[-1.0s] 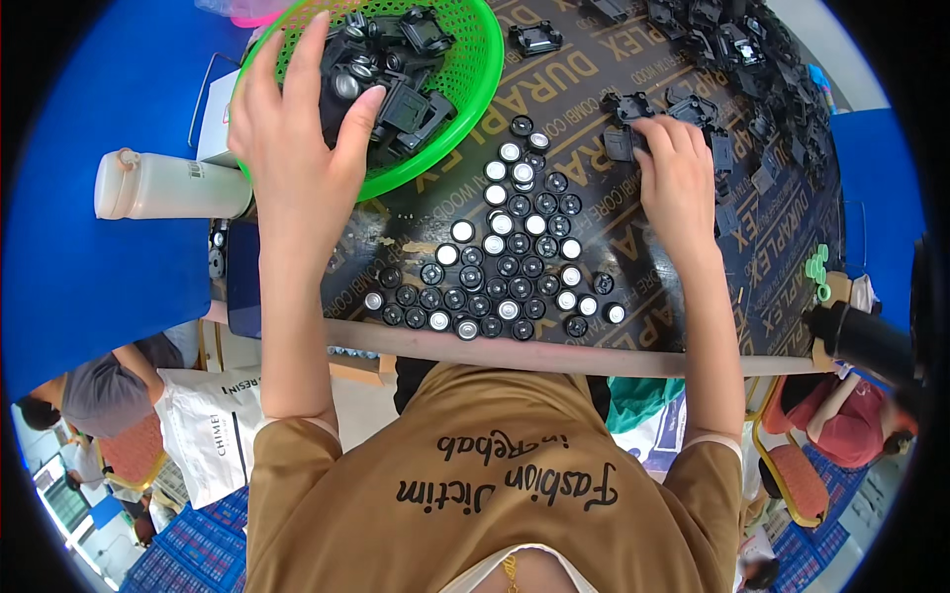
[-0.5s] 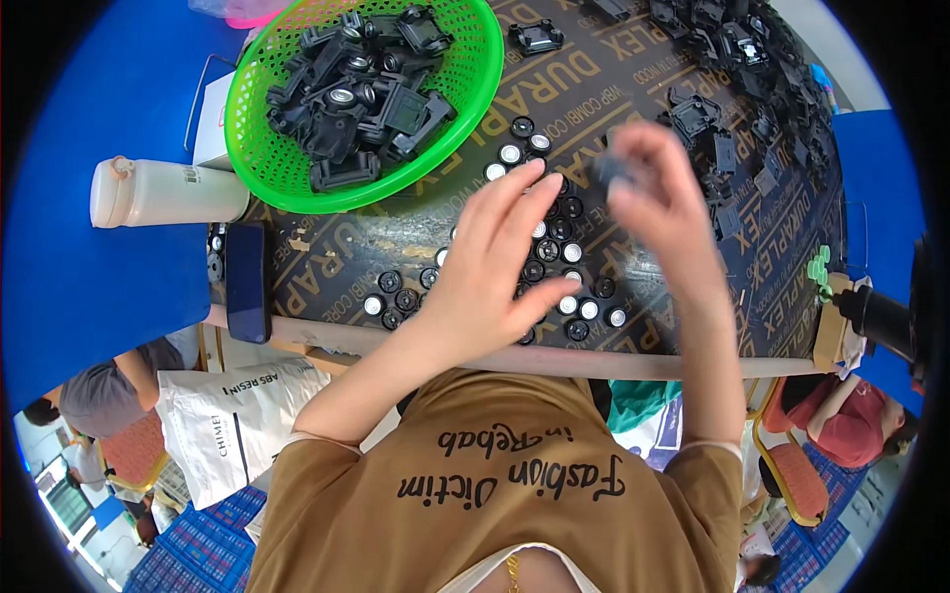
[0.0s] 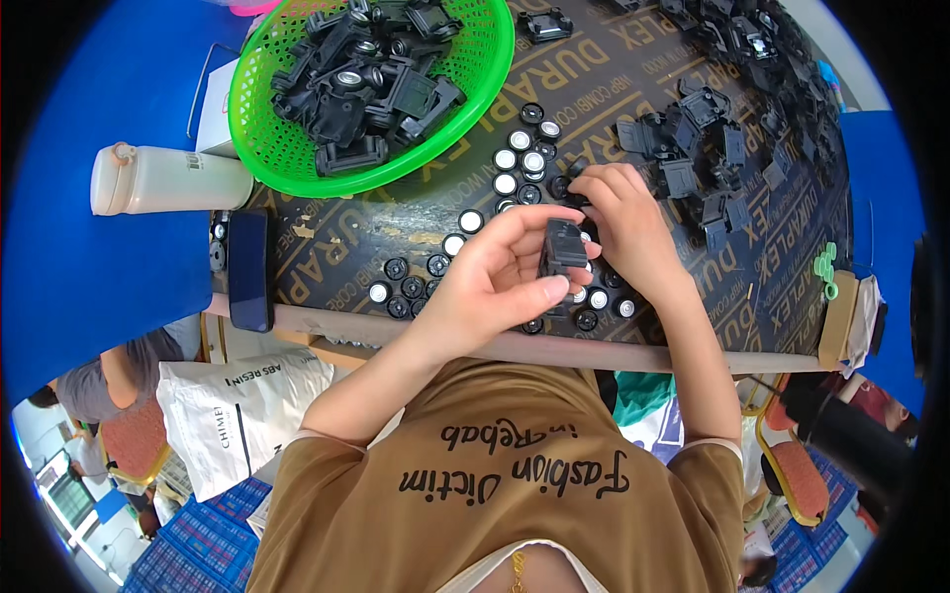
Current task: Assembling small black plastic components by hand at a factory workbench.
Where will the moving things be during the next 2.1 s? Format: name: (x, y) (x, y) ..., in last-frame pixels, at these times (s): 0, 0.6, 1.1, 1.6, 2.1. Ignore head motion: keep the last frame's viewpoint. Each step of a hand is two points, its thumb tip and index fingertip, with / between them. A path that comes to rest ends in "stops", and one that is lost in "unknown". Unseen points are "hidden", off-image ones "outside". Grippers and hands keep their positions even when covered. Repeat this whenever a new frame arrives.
black plastic toy car chassis: (563, 251) (569, 281) (579, 299) (570, 295) (581, 333)
small black toy wheel: (577, 197) (608, 286) (609, 298) (614, 310) (601, 324)
small black toy wheel: (577, 169) (525, 54) stops
left hand: (567, 284)/(576, 208) (587, 322)/(591, 236) (594, 346)/(596, 255) (594, 354)/(594, 253) (593, 379)/(612, 285)
right hand: (599, 214)/(582, 187) (613, 292)/(613, 255) (611, 305)/(612, 262) (612, 314)/(619, 279) (599, 328)/(592, 269)

